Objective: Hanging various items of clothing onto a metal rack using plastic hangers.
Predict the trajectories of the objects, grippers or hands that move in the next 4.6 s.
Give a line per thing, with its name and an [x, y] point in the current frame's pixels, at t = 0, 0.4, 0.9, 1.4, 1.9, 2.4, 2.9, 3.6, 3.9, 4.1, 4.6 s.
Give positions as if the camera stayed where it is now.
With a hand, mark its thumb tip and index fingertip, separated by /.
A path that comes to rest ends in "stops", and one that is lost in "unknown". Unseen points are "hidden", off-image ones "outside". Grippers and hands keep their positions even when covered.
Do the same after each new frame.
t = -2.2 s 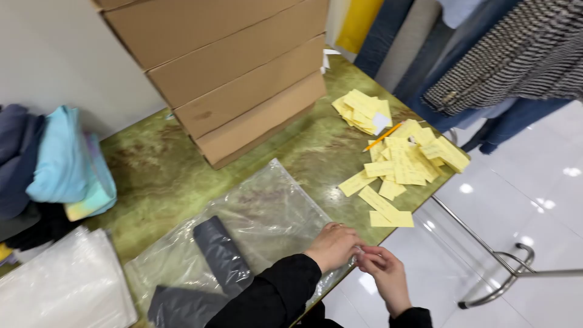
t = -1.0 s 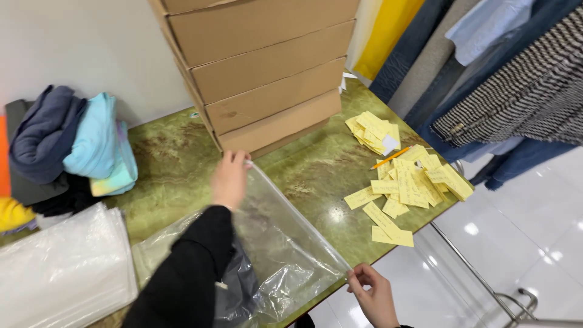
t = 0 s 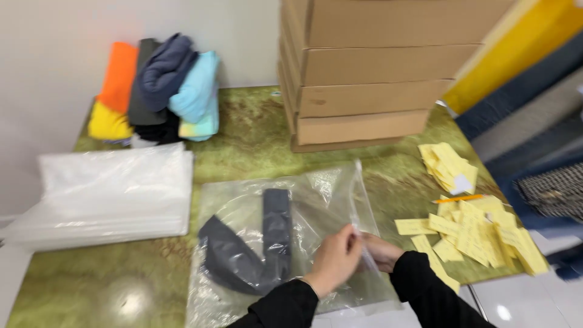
clear plastic zip bag: [287, 251] [300, 246] [306, 234] [312, 231] [320, 238] [274, 244] [274, 244] [274, 244] [274, 244] [274, 244] [299, 236]
black long-sleeved top: [251, 251] [253, 250] [231, 251] [207, 256] [280, 243] [492, 271] [312, 207] [154, 130] [104, 37] [138, 56] [136, 57]
left hand: [360, 240]/[357, 244] [258, 246]/[265, 238] [231, 280]/[218, 259] [236, 297]/[225, 269] [239, 283]/[212, 263] [303, 265]/[291, 281] [288, 185]/[305, 185] [192, 172]/[174, 158] [132, 73]/[107, 65] [155, 76]/[120, 64] [220, 204]/[214, 180]
right hand: [345, 242]/[341, 243] [284, 230]/[287, 240] [257, 231]/[276, 217] [219, 268]/[232, 250] [313, 238]/[297, 250] [505, 286]/[496, 272] [342, 200]/[330, 190] [150, 117]/[185, 94] [177, 96]/[201, 72] [252, 138]/[265, 129] [357, 254]/[364, 249]

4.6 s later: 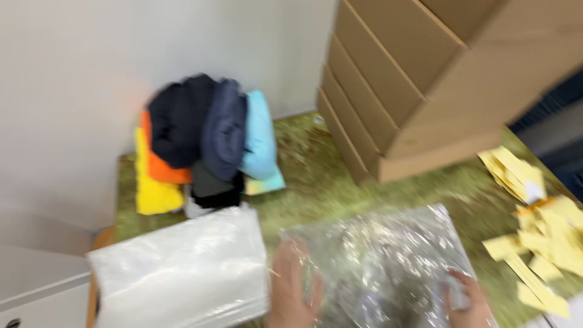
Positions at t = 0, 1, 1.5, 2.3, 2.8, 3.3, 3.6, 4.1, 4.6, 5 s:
clear plastic zip bag: [378, 273] [367, 283] [365, 275] [386, 277] [373, 272] [371, 269] [354, 268] [368, 269] [387, 249] [381, 263]
left hand: [316, 273]/[305, 248] [354, 300]/[333, 277] [320, 261]/[303, 237] [433, 203]/[434, 206] [404, 175]/[406, 177] [398, 197]/[378, 188] [296, 327]/[273, 323] outside [464, 283]/[467, 298] [441, 269]/[427, 268]
right hand: [444, 282]/[447, 274] [408, 276]/[406, 248] [426, 228]/[439, 206] [434, 209]/[433, 207] [481, 283]/[475, 280] [486, 284]/[480, 285] [465, 282]/[465, 267] [415, 306]/[406, 289] [455, 308]/[431, 289] [457, 301]/[453, 302]

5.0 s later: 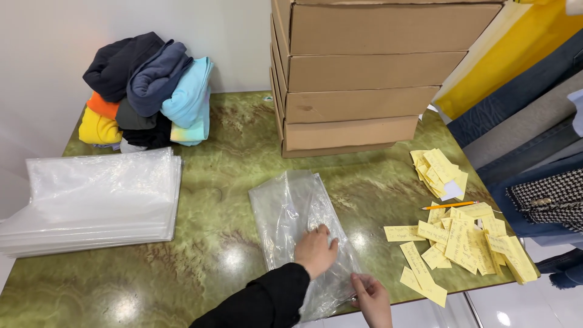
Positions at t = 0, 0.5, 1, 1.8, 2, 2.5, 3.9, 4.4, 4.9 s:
clear plastic zip bag: [302, 237] [313, 255] [314, 255] [305, 257] [305, 255] [307, 235] [298, 240] [121, 198] [134, 207]
stack of folded plastic bags: [96, 200] [96, 200] [96, 200] [96, 200] [96, 200] [96, 200] [96, 200] [96, 200] [121, 209]
left hand: [337, 238]/[328, 238] [309, 250]/[307, 221] [273, 193]/[265, 198] [294, 255]/[289, 223] [294, 255]/[291, 223] [291, 256]/[276, 230] [235, 237]/[232, 239] [34, 213]/[36, 221] [81, 234]/[73, 249]
right hand: [353, 275]/[351, 278] [357, 298]/[370, 310] [358, 303]/[371, 313] [359, 298]/[381, 307] [339, 311]/outside [352, 276]/[357, 282] [347, 258]/[352, 262] [185, 201]/[193, 202] [188, 198]/[198, 209]

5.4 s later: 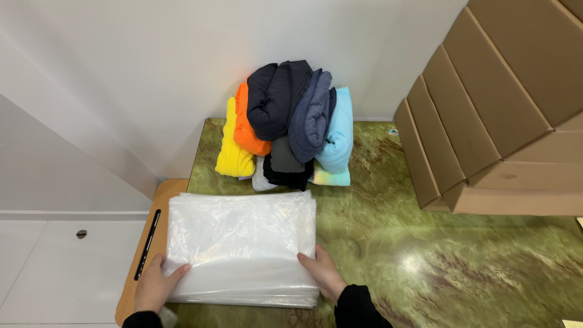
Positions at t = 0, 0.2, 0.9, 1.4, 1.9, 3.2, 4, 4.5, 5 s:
black long-sleeved top: [276, 97] [276, 97] [276, 97] [276, 97] [276, 97] [276, 97] [276, 97] [278, 93] [264, 83]
stack of folded plastic bags: [241, 248] [260, 261] [389, 316] [408, 247] [390, 180] [381, 156] stops
left hand: [188, 265]/[165, 257] [200, 263]/[180, 257] [314, 277]/[300, 264] [358, 181]/[350, 164] [365, 114]/[367, 113] [392, 207]/[391, 199] [260, 221]/[262, 210] [246, 175]/[249, 168] [262, 184]/[266, 178]
right hand: [299, 254]/[300, 248] [314, 276]/[316, 266] outside [406, 295]/[399, 290] [367, 233]/[367, 237] [512, 224]/[498, 215] [336, 147]/[338, 141] [264, 140]/[269, 101] [263, 109]/[273, 89]

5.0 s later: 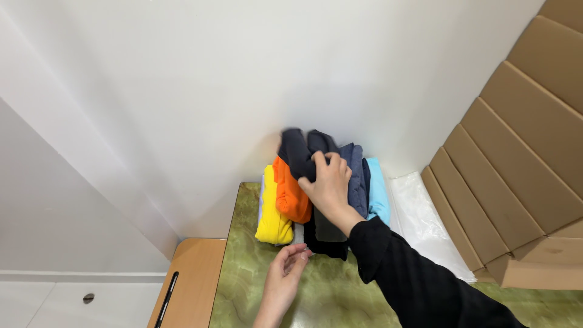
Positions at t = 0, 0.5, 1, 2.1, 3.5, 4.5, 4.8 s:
black long-sleeved top: [308, 157] [427, 245] outside hidden hidden hidden hidden
left hand: [305, 254]/[307, 247] [421, 262]/[369, 215] outside unknown
right hand: [305, 180]/[315, 162] [496, 282]/[489, 250] outside unknown

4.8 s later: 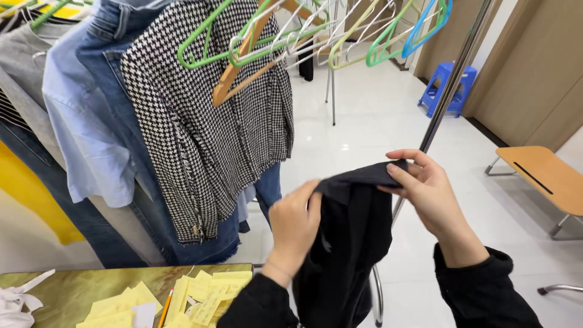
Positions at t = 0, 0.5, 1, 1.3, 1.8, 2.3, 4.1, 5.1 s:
black long-sleeved top: [346, 246] [343, 213] [337, 187] [348, 196] [231, 183] [194, 148] [315, 257] [387, 256]
green plastic hanger: [219, 36] [219, 36] [219, 36] [219, 36] [219, 36] [232, 10] [401, 277] [482, 227]
left hand: [318, 193]/[322, 184] [326, 158]/[333, 144] [263, 177]/[253, 160] [241, 146]/[252, 135] [200, 120]/[214, 107] [161, 89]/[173, 75] [330, 206]/[333, 206] [394, 207]/[373, 203]
right hand: [384, 169]/[387, 155] [368, 137]/[356, 129] [386, 94]/[379, 81] [415, 113]/[405, 104] [193, 17]/[218, 16] [198, 10]/[222, 5] outside/[429, 309] [456, 292]/[453, 293]

